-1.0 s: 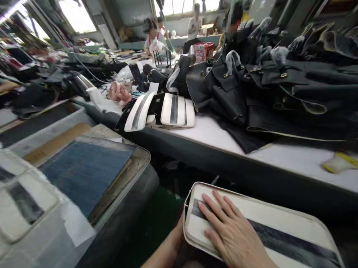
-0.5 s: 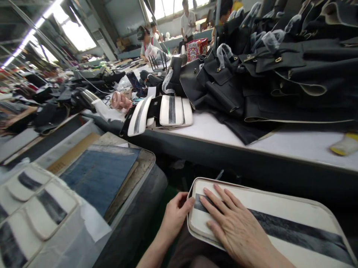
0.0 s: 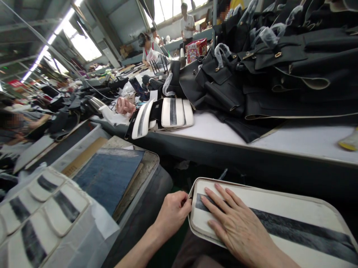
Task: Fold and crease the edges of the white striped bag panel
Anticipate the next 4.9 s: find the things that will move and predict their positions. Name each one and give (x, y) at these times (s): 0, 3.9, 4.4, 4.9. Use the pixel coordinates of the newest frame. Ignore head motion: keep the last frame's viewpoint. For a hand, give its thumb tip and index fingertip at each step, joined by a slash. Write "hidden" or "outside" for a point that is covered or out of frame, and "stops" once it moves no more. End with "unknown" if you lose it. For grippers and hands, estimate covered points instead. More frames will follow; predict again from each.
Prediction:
white striped panel on black bag: (270, 226) (270, 218) (270, 217) (254, 214)
left hand: (191, 200)/(189, 210) outside outside/(357, 245) outside

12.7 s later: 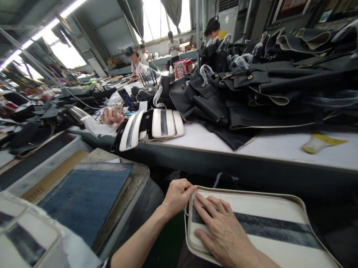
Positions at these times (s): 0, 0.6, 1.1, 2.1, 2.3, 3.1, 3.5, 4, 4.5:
white striped panel on black bag: (255, 227) (254, 231) (260, 231) (263, 235) (264, 235) (266, 234) (266, 231) (258, 226) (261, 238)
left hand: (195, 186)/(194, 196) (197, 207)/(191, 203) (188, 212)/(185, 229) (190, 217)/(190, 226) (190, 214)/(190, 225) (193, 214)/(190, 224) (196, 212)/(189, 216) (193, 207)/(188, 212) (191, 209)/(189, 202)
right hand: (197, 228)/(192, 201) (196, 230)/(194, 203) (196, 230)/(194, 202) (196, 234)/(195, 205) (196, 233)/(194, 205) (197, 233)/(195, 206) (197, 232)/(195, 204) (201, 225)/(196, 194) (214, 211)/(206, 202)

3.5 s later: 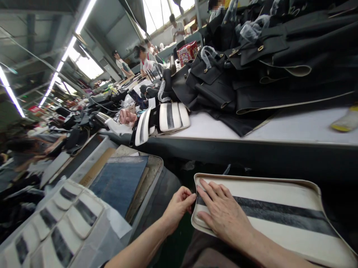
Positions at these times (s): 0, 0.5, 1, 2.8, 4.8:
white striped panel on black bag: (265, 213) (256, 208) (255, 218) (251, 206) (241, 201)
left hand: (196, 194)/(192, 198) (195, 190)/(192, 195) (193, 192)/(193, 186) (211, 186)/(205, 169) (284, 183)/(298, 179)
right hand: (199, 211)/(197, 188) (203, 205)/(196, 179) (210, 193)/(205, 186) unknown

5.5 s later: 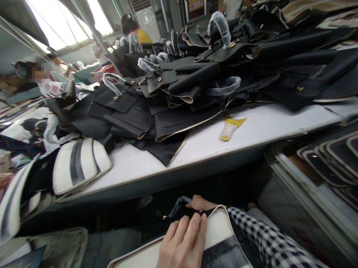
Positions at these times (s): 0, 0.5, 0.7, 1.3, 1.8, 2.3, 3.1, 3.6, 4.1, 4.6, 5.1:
white striped panel on black bag: (182, 253) (181, 256) (183, 261) outside outside outside outside outside outside outside outside
left hand: (196, 236)/(205, 218) (199, 236)/(206, 219) (201, 239)/(207, 219) (148, 255)/(159, 241) outside/(139, 251) outside/(131, 259) (109, 242)/(136, 246) (134, 246)/(144, 249) (114, 261)/(137, 267) (120, 264)/(137, 260) (126, 241)/(134, 241)
right hand: (188, 206)/(191, 204) (187, 205)/(191, 205) (187, 193)/(193, 196) (163, 207)/(177, 221) (157, 219)/(177, 224) (143, 234)/(167, 235) (122, 246)/(153, 245) (125, 244)/(155, 244) (119, 253)/(147, 258) outside outside/(115, 263)

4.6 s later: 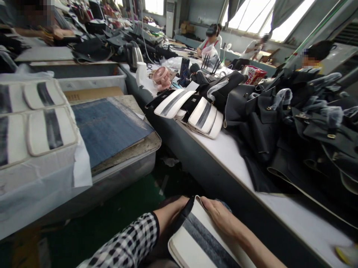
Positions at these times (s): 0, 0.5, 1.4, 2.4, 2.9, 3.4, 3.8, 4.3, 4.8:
white striped panel on black bag: (205, 240) (211, 248) outside outside outside outside outside outside outside
left hand: (200, 200)/(198, 208) (210, 194)/(205, 198) (216, 215)/(209, 204) outside outside outside outside outside outside
right hand: (202, 196)/(198, 213) (209, 207)/(200, 197) (262, 256)/(245, 238) unknown

